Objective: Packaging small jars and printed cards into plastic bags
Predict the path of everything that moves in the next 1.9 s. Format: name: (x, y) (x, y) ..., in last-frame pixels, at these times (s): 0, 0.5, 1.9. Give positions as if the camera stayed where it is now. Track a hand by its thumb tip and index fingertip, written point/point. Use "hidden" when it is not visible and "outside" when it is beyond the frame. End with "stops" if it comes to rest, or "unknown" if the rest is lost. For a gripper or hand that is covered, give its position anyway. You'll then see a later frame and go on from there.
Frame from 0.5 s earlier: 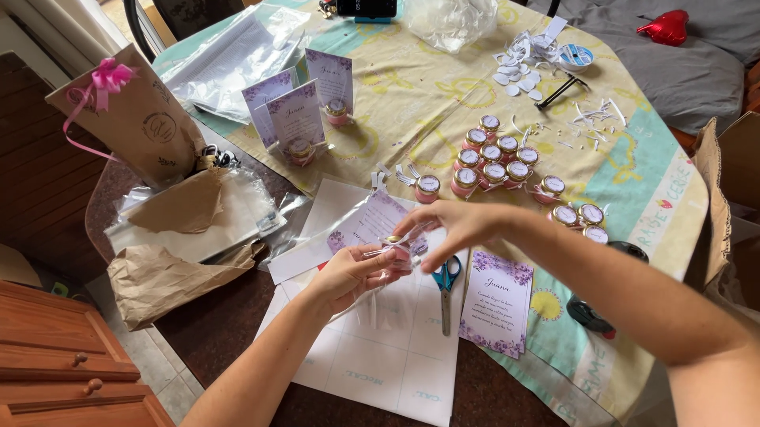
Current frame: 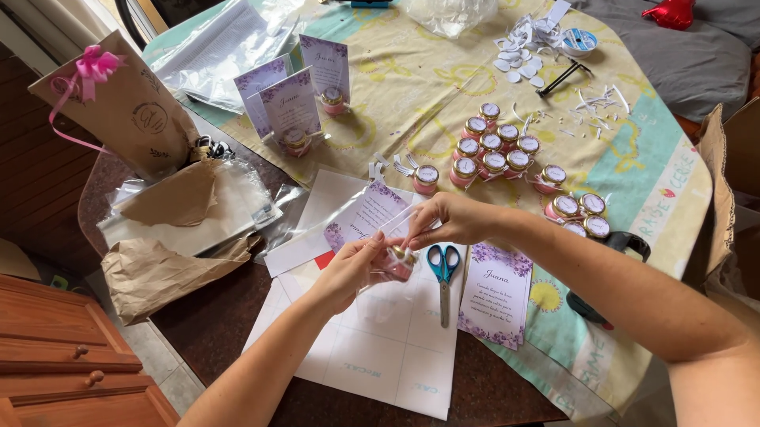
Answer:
small pink jar with gold lid: (400, 262) (392, 284) (414, 297)
clear plastic bag: (387, 279) (389, 272) (421, 277)
left hand: (382, 229)/(404, 243) (380, 228)/(412, 240) (421, 257)/(425, 243)
right hand: (409, 251)/(404, 249) (413, 247)/(413, 251) (453, 258)/(460, 258)

